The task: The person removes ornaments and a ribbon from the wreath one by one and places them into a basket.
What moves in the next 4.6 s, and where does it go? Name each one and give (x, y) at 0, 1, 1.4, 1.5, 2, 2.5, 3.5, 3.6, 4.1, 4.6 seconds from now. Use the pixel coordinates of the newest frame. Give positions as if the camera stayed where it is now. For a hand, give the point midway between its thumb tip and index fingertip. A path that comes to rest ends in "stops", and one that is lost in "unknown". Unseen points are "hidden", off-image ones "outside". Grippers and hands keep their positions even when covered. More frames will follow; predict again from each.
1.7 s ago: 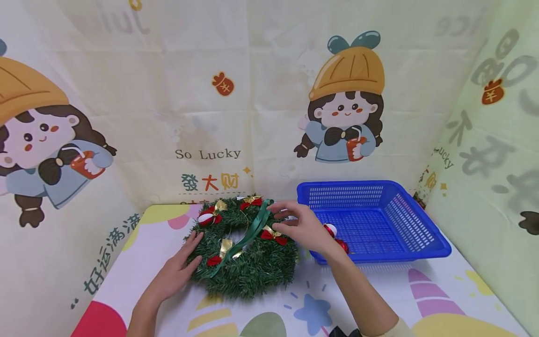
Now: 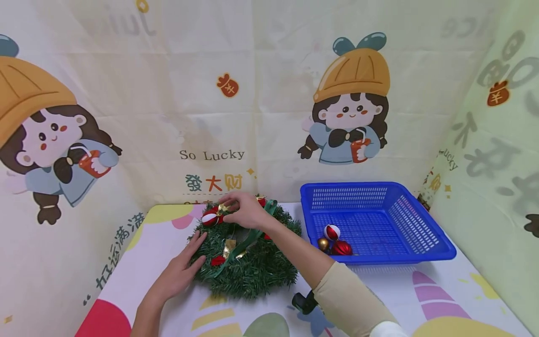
red and white ball ornament: (210, 217) (209, 217) (209, 217) (209, 217) (209, 218) (208, 215) (221, 208) (224, 208) (237, 210) (245, 212)
right hand: (217, 213) (206, 217) (207, 216) (207, 217) (207, 219) (207, 216) (220, 210) (223, 210) (236, 211) (244, 213)

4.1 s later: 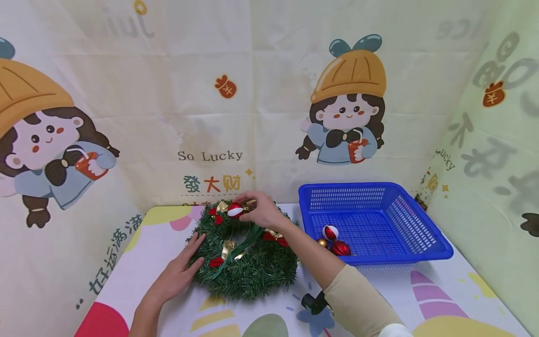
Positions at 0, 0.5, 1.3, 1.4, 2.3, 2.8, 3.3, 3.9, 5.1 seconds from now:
red and white ball ornament: (235, 211) (243, 213) (257, 217) (259, 217) (285, 221) (302, 218) (314, 216) (321, 227) (322, 241)
right hand: (234, 212) (242, 214) (257, 218) (259, 218) (286, 222) (303, 220) (316, 217) (323, 229) (323, 243)

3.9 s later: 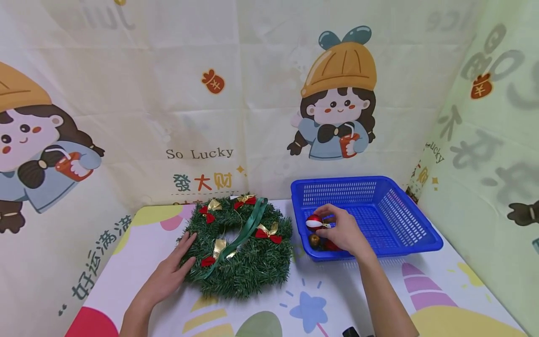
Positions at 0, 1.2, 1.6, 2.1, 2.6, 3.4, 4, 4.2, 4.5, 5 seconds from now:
red and white ball ornament: (313, 223) (315, 237) (315, 238) (317, 241) stops
right hand: (316, 225) (316, 239) (315, 240) (315, 240) (312, 234) (298, 210) (269, 197) (264, 195) (260, 194) (259, 200)

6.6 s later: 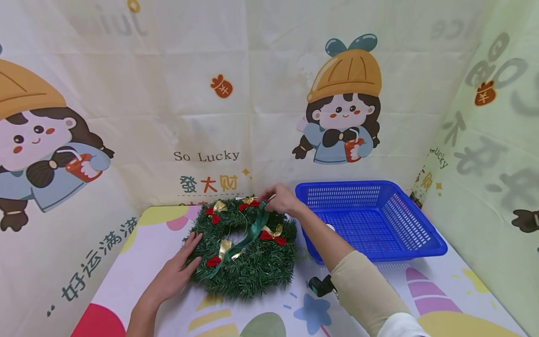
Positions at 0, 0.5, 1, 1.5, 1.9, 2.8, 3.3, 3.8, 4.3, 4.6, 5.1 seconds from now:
green ribbon: (252, 233) (253, 233) (250, 230) (247, 227) (257, 222) (275, 212) (303, 205) (325, 199) (340, 195) (348, 195) (355, 197)
right hand: (262, 207) (263, 204) (267, 194) (278, 184) (288, 179) (312, 170) (334, 162) (360, 155) (381, 156) (391, 157) (390, 164)

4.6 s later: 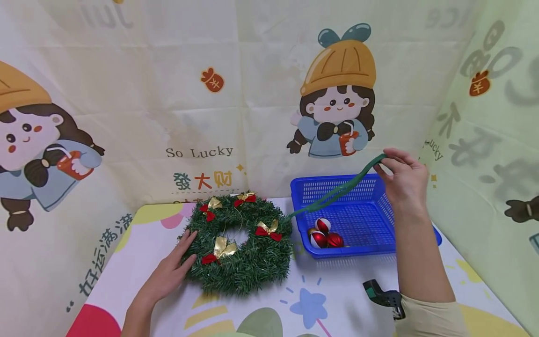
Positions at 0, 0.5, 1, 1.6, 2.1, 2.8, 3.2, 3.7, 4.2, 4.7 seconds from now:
green ribbon: (342, 189) (349, 192) (343, 203) (331, 215) (318, 221) (313, 228) (313, 228) (316, 228) (318, 229) (316, 234)
right hand: (385, 150) (384, 157) (367, 165) (333, 187) (318, 204) (305, 221) (306, 224) (317, 224) (325, 226) unknown

